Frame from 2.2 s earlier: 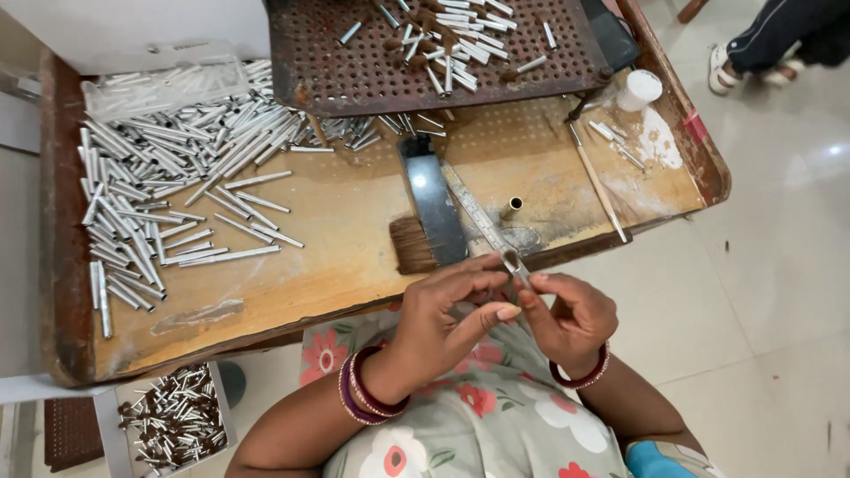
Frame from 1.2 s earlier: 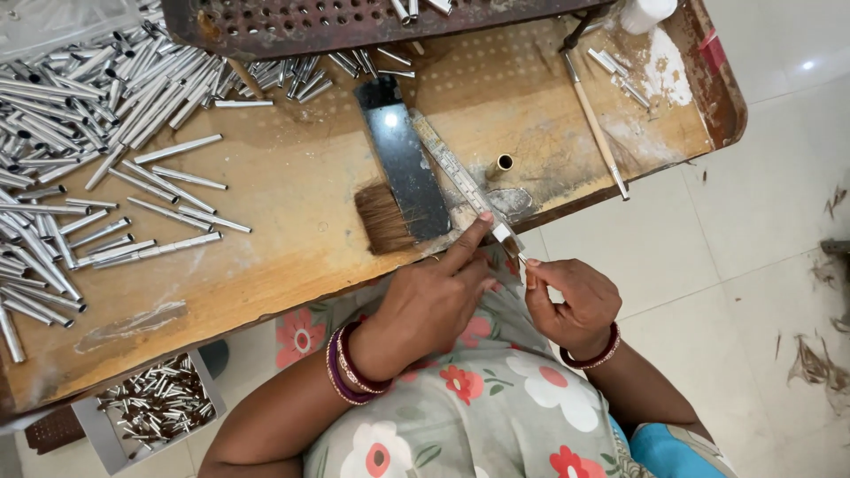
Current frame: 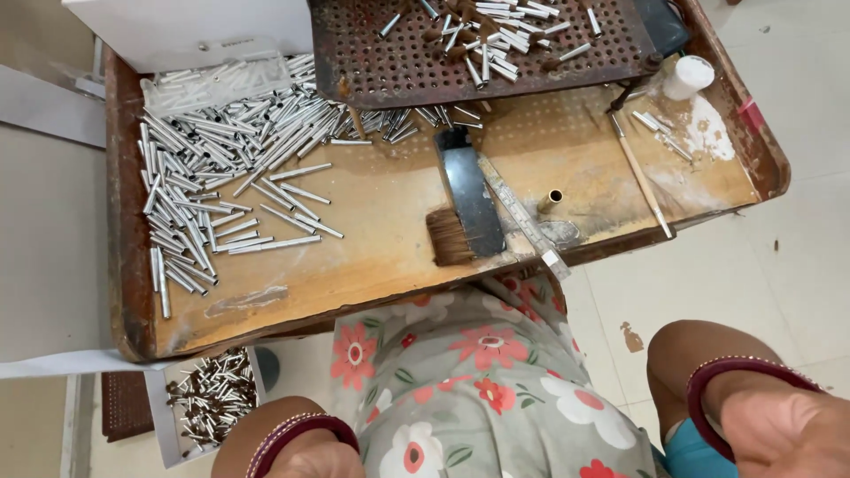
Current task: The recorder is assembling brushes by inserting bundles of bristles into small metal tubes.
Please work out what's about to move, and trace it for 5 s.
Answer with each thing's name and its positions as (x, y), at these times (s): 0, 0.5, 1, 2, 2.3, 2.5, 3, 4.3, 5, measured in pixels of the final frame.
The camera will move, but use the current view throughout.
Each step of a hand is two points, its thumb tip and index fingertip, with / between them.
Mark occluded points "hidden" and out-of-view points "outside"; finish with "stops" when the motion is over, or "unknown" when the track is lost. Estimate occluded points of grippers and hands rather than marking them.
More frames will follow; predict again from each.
small brass cylinder cup: (550, 200) (550, 200) (550, 200) (550, 200) (550, 200) (550, 200) (550, 200) (550, 223) (557, 232)
tuft of brown bristles: hidden hidden hidden hidden (449, 269) (452, 268) (495, 285) (567, 217) (560, 228)
left hand: outside/(388, 471) (411, 351)/(401, 300) (457, 291)/(422, 223) (418, 268)/(391, 228) (447, 281)/(439, 259) (448, 279)/(441, 267) (489, 280)/(483, 289) (549, 234)/(533, 177) (540, 241)/(542, 176)

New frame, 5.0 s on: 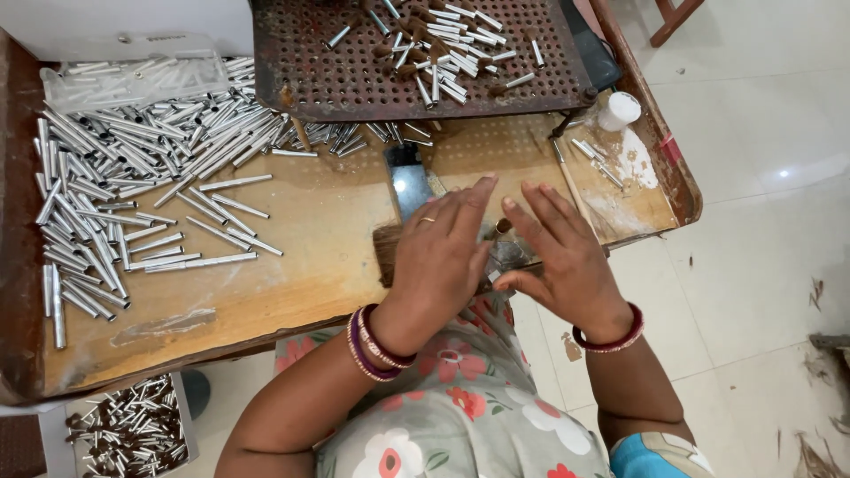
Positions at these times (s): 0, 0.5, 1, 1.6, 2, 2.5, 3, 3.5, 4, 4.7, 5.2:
tuft of brown bristles: (503, 226) (493, 214) (501, 213) (499, 211) (512, 236) (498, 269) (497, 267) (523, 255) (516, 258) (479, 279) (477, 287)
left hand: (485, 239)/(486, 175) (355, 240)/(342, 246) (348, 240)/(326, 228) (350, 240)/(330, 230) (435, 252)/(421, 223) (478, 265)/(480, 274) (438, 251)/(433, 249) (174, 181)/(175, 176) (212, 190)/(210, 180) (458, 290)/(452, 276) (449, 290)/(435, 291)
right hand: (491, 281)/(509, 199) (481, 231)/(496, 216) (481, 226)/(504, 218) (496, 206)/(505, 204) (534, 224)/(527, 225) (510, 281)/(502, 251) (499, 267)/(507, 263) (535, 252)/(540, 245) (521, 255)/(525, 246) (494, 275)/(487, 269) (483, 285)/(477, 277)

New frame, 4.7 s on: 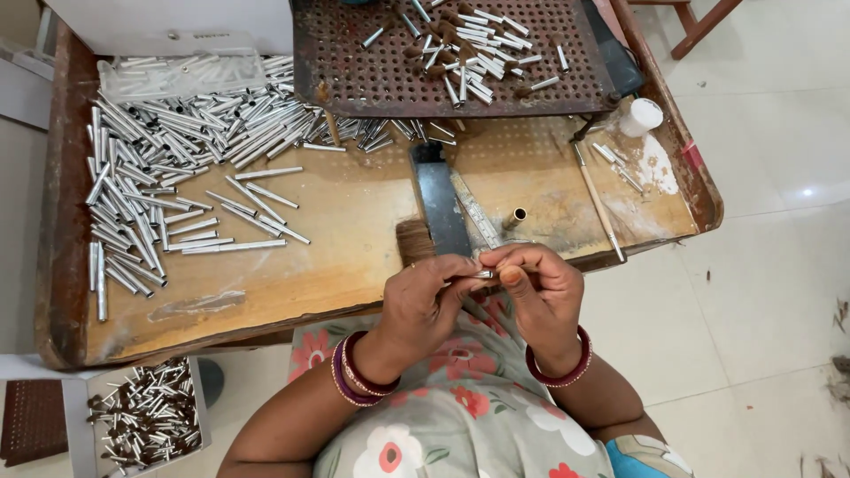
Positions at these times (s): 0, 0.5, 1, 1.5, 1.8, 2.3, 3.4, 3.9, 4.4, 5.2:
wooden-handled metal push rod: (599, 202) (599, 202) (599, 202) (599, 202) (599, 202) (599, 202) (603, 193) (519, 261) (495, 256) (546, 181)
tuft of brown bristles: (497, 274) (494, 281) (495, 287) (501, 287) (500, 287) (501, 292) hidden hidden (407, 211) (476, 271)
small silver metal tube: (482, 275) (477, 281) (479, 287) (475, 287) (481, 286) (489, 292) (351, 219) (415, 211) (425, 220) (492, 281)
left hand: (476, 282)/(471, 267) (467, 281)/(454, 282) (463, 285)/(453, 288) (465, 287)/(451, 286) (474, 291)/(454, 288) (478, 294)/(466, 290) (354, 220)/(347, 214) (410, 216)/(414, 211) (424, 224)/(428, 220) (477, 278)/(480, 264)
right hand: (511, 270)/(504, 264) (501, 279)/(494, 272) (491, 298)/(498, 281) (501, 329)/(511, 260) (511, 346)/(515, 256) (496, 310)/(501, 272) (590, 195)/(601, 201) (520, 266)/(527, 253) (507, 262)/(514, 251) (497, 293)/(498, 273)

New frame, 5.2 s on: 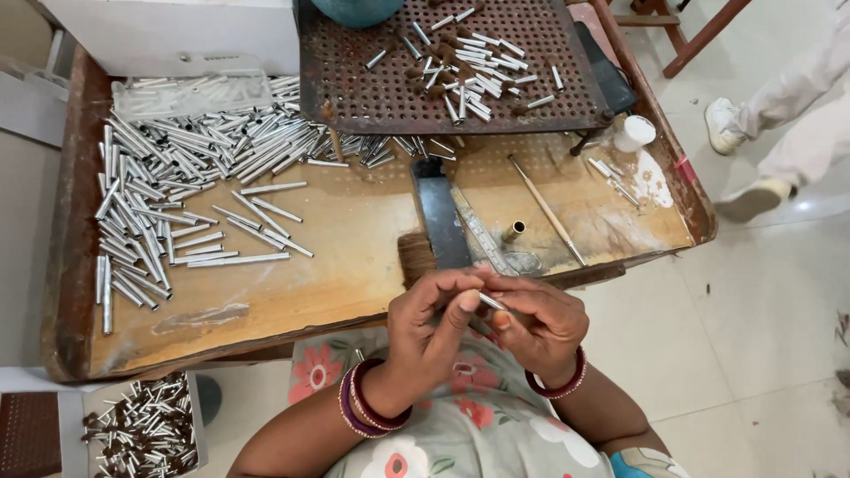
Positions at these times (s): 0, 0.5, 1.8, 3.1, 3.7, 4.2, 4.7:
tuft of brown bristles: (475, 293) hidden (525, 298) hidden hidden hidden hidden
small silver metal tube: (491, 303) (489, 313) (534, 313) hidden hidden hidden hidden
left hand: (477, 301)/(480, 286) (462, 289)/(468, 293) (498, 350)/(492, 325) (342, 381)/(364, 360) (367, 276)/(334, 215) (366, 258)/(345, 218) (420, 278)/(414, 261)
right hand: (496, 315)/(497, 295) (495, 323)/(498, 310) (548, 320)/(545, 308) (554, 191)/(573, 175) (465, 279)/(468, 260) (430, 272)/(427, 260) (430, 264)/(433, 258)

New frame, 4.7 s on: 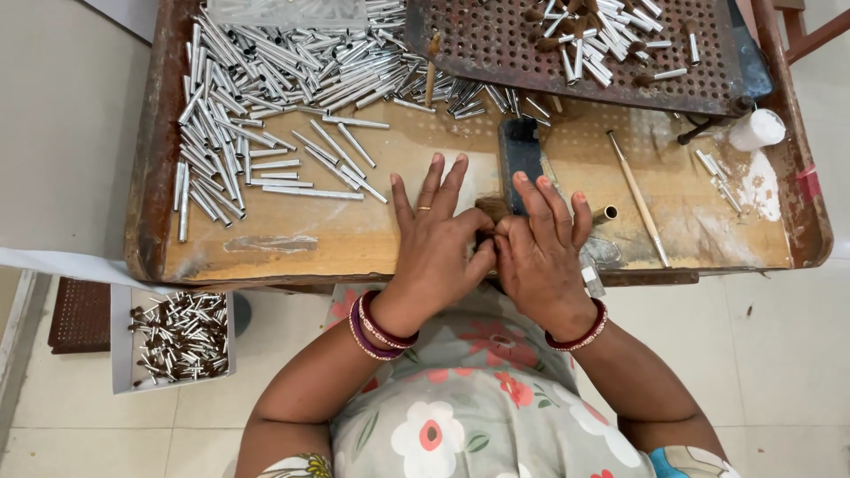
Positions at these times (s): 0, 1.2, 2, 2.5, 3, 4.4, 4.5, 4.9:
small brass cylinder cup: (604, 215) (604, 215) (604, 215) (612, 224) (608, 228) (619, 226) (632, 228) (623, 223)
tuft of brown bristles: (489, 236) (562, 238) (660, 227) (622, 222) (611, 229) (615, 221) (628, 223) (617, 219)
left hand: (487, 248)/(485, 229) (549, 232)/(541, 246) (604, 338)/(631, 280) (604, 232)/(640, 167) (604, 236)/(638, 174) (471, 202)/(461, 217) (468, 198)/(457, 202) (461, 202)/(451, 192)
right hand: (500, 235)/(505, 230) (626, 263)/(656, 231) (676, 226)/(668, 224) (634, 219)/(624, 219) (623, 225)/(619, 225) (594, 232)/(612, 214) (599, 231)/(618, 219) (590, 228)/(616, 223)

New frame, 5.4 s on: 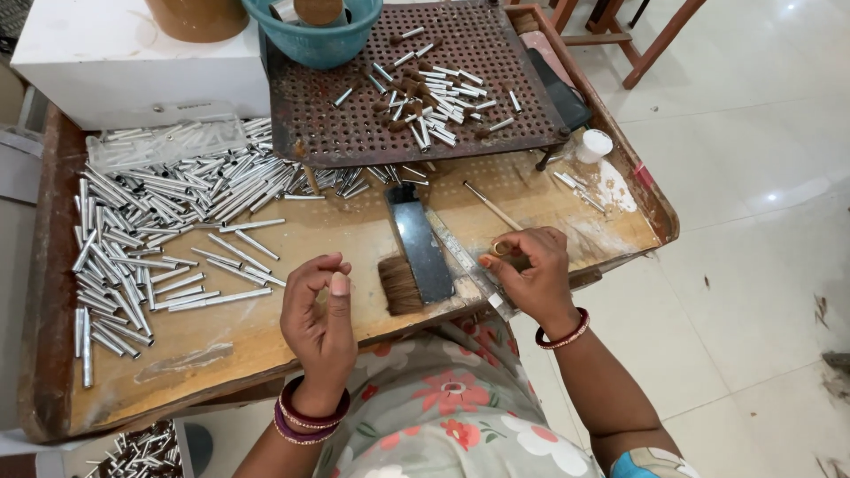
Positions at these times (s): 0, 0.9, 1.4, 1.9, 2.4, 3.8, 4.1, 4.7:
small brass cylinder cup: (501, 250) (481, 261) stops
tuft of brown bristles: (501, 247) (491, 255) (502, 271) (495, 297) (493, 298) (490, 297) (491, 294) (487, 313)
small silver metal tube: hidden hidden hidden hidden hidden (402, 271) (488, 341) (464, 318)
left hand: (342, 281)/(338, 276) (339, 286)/(335, 284) (447, 288)/(438, 260) (473, 292)/(474, 303) (435, 280)/(432, 282) (380, 285)/(400, 256) (474, 343)/(476, 339) (453, 324)/(450, 310)
right hand: (481, 261)/(499, 250) (485, 256)/(497, 249) (524, 262)/(519, 260) (513, 311)/(497, 277) (497, 294)/(505, 288) (498, 294)/(502, 285) (502, 298)/(499, 292) (504, 308)/(493, 299)

